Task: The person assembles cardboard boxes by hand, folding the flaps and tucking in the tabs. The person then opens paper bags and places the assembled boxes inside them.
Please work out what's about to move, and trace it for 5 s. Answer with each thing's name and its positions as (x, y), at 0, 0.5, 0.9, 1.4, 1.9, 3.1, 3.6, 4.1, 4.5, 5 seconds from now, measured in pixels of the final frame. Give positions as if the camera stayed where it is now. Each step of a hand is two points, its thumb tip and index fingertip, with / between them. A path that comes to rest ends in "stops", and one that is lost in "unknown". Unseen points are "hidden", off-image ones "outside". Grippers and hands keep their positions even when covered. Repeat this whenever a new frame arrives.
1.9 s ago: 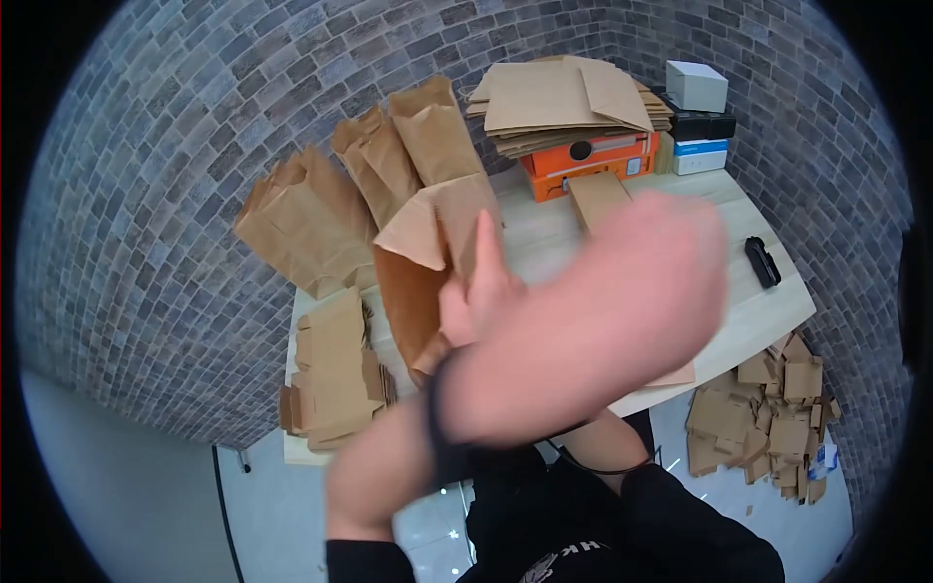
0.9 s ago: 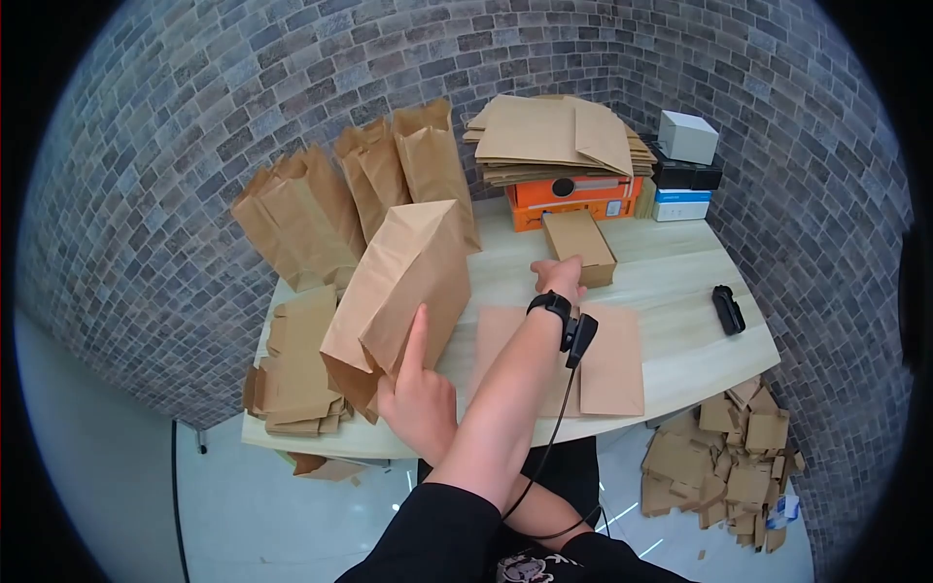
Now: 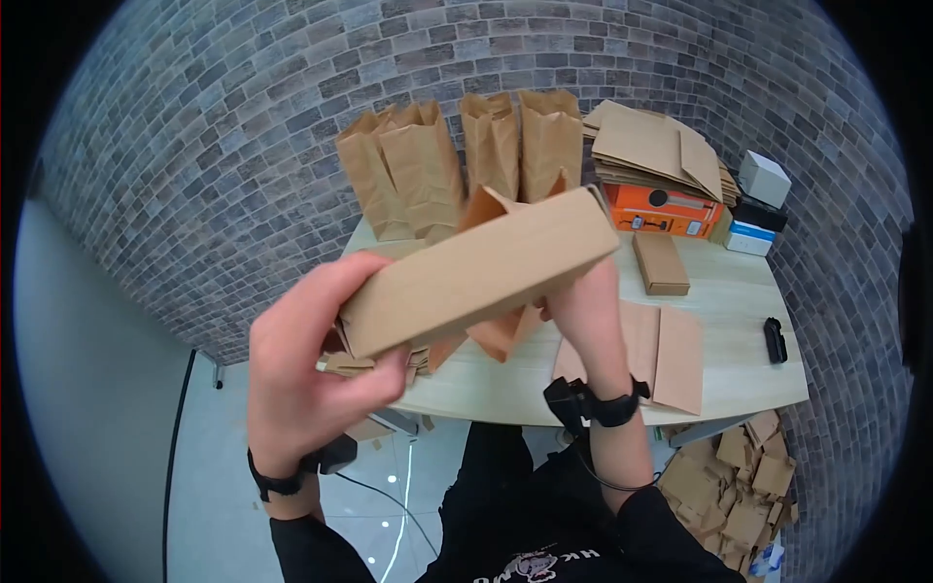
open brown paper bag: (503, 313) (517, 276) (523, 260) (513, 237) (513, 237) (553, 257) (551, 260) (551, 260) (574, 252) (719, 242)
small closed cardboard box: (481, 271) hidden hidden hidden hidden hidden hidden (572, 267) hidden hidden
small closed cardboard box: (660, 264) (660, 264) (660, 264) (650, 253) (676, 261) (557, 249) (564, 297) (567, 285) hidden hidden
bunch of flat brown paper bags: (641, 357) (641, 357) (641, 357) (641, 357) (641, 357) (641, 357) (641, 357) (671, 367) (667, 396) (652, 471)
left hand: (386, 340)/(383, 263) (494, 273)/(515, 230) (553, 459)/(559, 447) (631, 373)/(634, 370) (570, 338)/(585, 300) (535, 264)/(533, 237) (539, 296)/(531, 277) (530, 309)/(525, 256) (554, 262)/(550, 251) (723, 224)/(712, 215)
right hand: (544, 260)/(558, 220) (567, 255)/(572, 215) (568, 207)/(569, 180) (643, 268)/(670, 248) (721, 276)/(702, 269) (628, 239)/(625, 232) (646, 271)/(650, 227) (677, 427)/(685, 386) (712, 435)/(700, 411) (721, 478)/(704, 463)

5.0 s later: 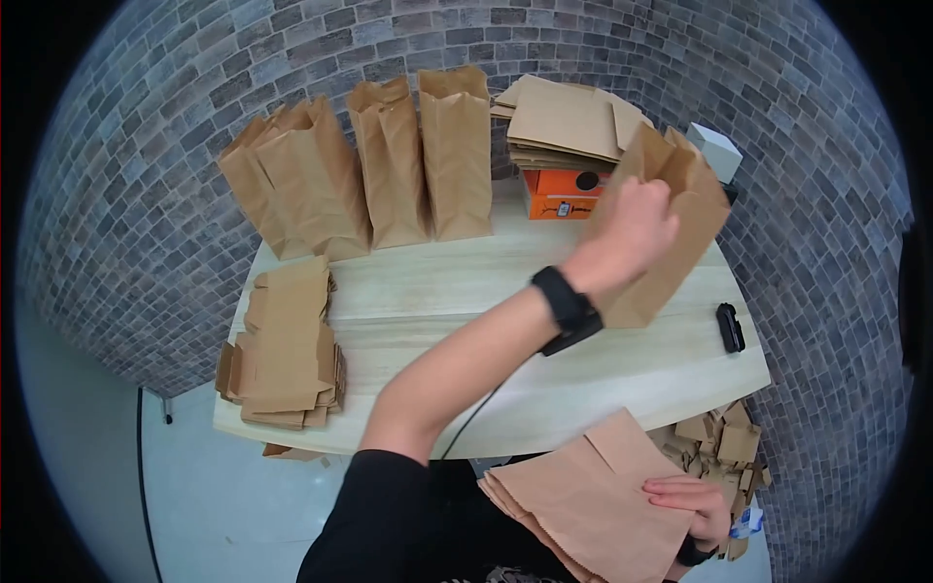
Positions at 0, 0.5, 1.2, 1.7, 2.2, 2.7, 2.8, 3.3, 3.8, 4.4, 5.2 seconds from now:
open brown paper bag: (663, 233) (700, 230) stops
bunch of flat brown paper bags: (598, 503) (618, 492) (497, 263) (540, 236) (529, 201) (496, 222) (508, 207) (527, 242) (555, 57) (584, 146) (584, 146)
left hand: (670, 218)/(656, 208) (727, 238)/(709, 196) (438, 290)/(419, 254) (456, 260)/(462, 261) (449, 234)/(456, 237) (415, 238)/(424, 244) (426, 245)/(438, 252) (485, 304)/(481, 269) (552, 108)/(547, 127) (613, 161)/(613, 175) (238, 360)/(232, 361)
right hand: (678, 508)/(655, 498) (661, 500)/(656, 485) (523, 310)/(523, 293) (561, 314)/(563, 293) (578, 285)/(586, 249) (548, 356)/(562, 265) (557, 316)/(569, 265) (590, 287)/(585, 291) (658, 237)/(656, 226) (584, 295)/(576, 295) (576, 300)/(568, 300)

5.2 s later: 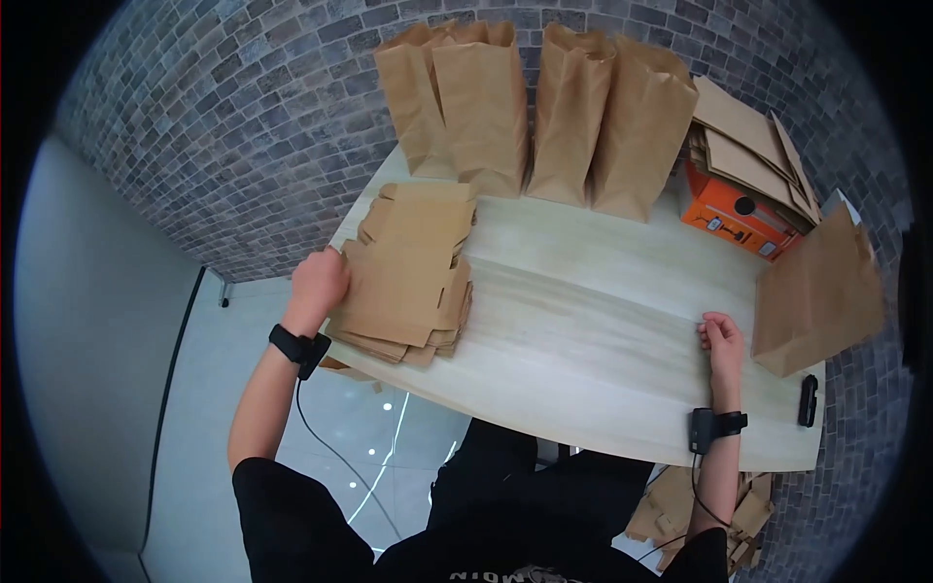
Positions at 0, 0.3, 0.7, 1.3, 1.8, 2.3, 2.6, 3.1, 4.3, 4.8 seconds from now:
foldable cardboard mailer box: (405, 265) (420, 253) (618, 274) (634, 311) (641, 303) (633, 336) (641, 337) (634, 333) (645, 342) (645, 330)
left hand: (343, 270)/(334, 269) (349, 251)/(343, 253) (575, 257)/(549, 260) (602, 322)/(618, 271) (609, 313)/(608, 269) (611, 315)/(614, 263) (601, 279)/(615, 260) (599, 298)/(610, 264) (614, 287)/(610, 266) (602, 273)/(615, 269)
right hand: (710, 321)/(703, 318) (689, 329)/(681, 327) (654, 378)/(624, 348) (679, 333)/(673, 301) (672, 349)/(668, 308) (683, 330)/(707, 282) (702, 333)/(707, 285) (695, 321)/(695, 289) (684, 328)/(691, 289) (707, 313)/(683, 295)

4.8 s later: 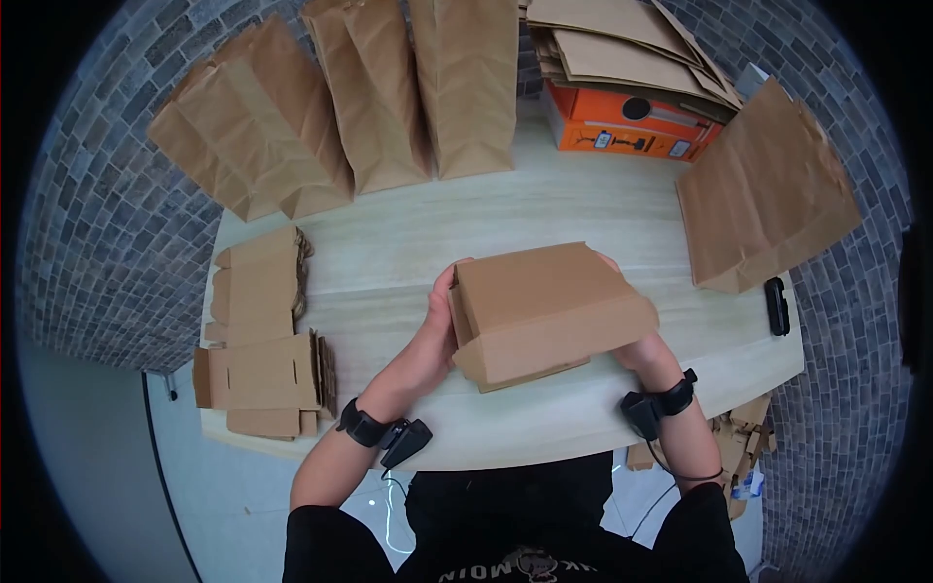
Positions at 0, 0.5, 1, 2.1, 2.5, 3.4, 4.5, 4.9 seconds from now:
foldable cardboard mailer box: (542, 310) (537, 327) (532, 322) (545, 335) (558, 326) (540, 298) stops
left hand: (432, 292)/(469, 258) (483, 318)/(477, 270) (483, 306)/(472, 259) (509, 416)/(505, 278) (514, 370)/(509, 301) (477, 312)/(468, 272) (475, 306)/(469, 257) (468, 303)/(479, 264)
right hand: (614, 277)/(577, 254) (594, 303)/(585, 262) (591, 306)/(595, 265) (597, 290)/(590, 254) (643, 278)/(584, 255) (596, 306)/(600, 237) (599, 305)/(601, 247) (613, 302)/(598, 243)

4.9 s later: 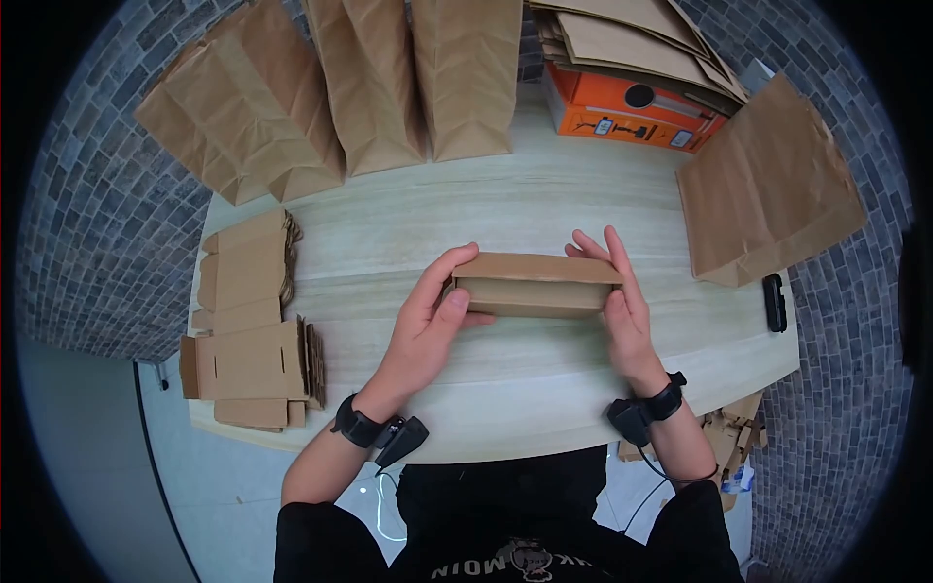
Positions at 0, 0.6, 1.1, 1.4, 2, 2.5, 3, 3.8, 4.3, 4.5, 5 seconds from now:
foldable cardboard mailer box: (535, 284) (532, 290) (571, 271) (610, 188) (623, 180) stops
foldable cardboard mailer box: (249, 322) (249, 322) (249, 322) (249, 322) (249, 322) (253, 325) (249, 323) (242, 326) (313, 307) (485, 261) (508, 256)
left hand: (463, 289)/(475, 247) (465, 292)/(473, 248) (501, 305)/(507, 255) (583, 260)/(605, 225) (228, 288)/(233, 275) (188, 370)/(179, 366) (188, 361)/(177, 355) (176, 364)/(171, 359) (179, 302)/(193, 296) (380, 267)/(370, 265) (447, 289)/(454, 250)
right hand: (616, 291)/(600, 229) (608, 293)/(577, 252) (662, 246)/(644, 219) (660, 241)/(649, 231) (620, 252)/(609, 253) (502, 249)/(490, 255) (514, 251)/(501, 255) (513, 250)/(499, 254) (512, 334)/(471, 309) (601, 293)/(549, 267) (645, 217)/(564, 221)

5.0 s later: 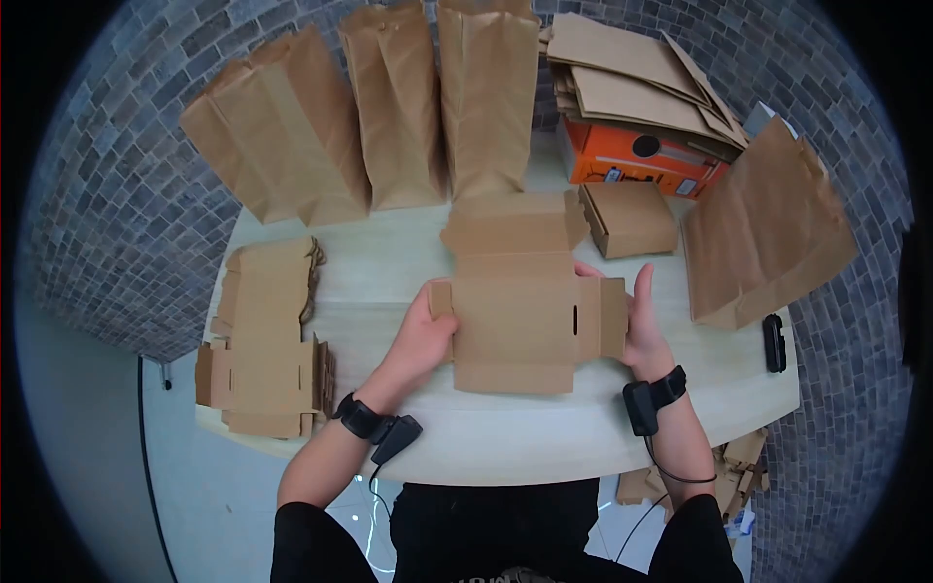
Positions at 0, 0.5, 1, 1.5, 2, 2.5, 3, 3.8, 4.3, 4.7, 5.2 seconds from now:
foldable cardboard mailer box: (516, 296) (515, 303) (515, 302) (521, 290) (525, 332) (520, 318) (524, 337) (517, 352) (509, 354) (519, 345) (517, 360)
left hand: (457, 322)/(466, 287) (456, 327)/(457, 279) (470, 327)/(458, 272) (474, 328)/(461, 276) (460, 320)/(451, 271) (425, 283)/(449, 267) (451, 293)/(460, 277) (450, 299)/(459, 298) (435, 291)/(447, 287) (436, 285)/(455, 283) (452, 313)/(454, 287)
right hand: (642, 262)/(568, 265) (597, 314)/(560, 280) (572, 334)/(553, 270) (560, 334)/(560, 277) (583, 305)/(576, 262) (592, 294)/(575, 259) (598, 302)/(573, 259) (583, 305)/(569, 287) (575, 307)/(566, 297) (582, 294)/(574, 285) (576, 310)/(561, 295)

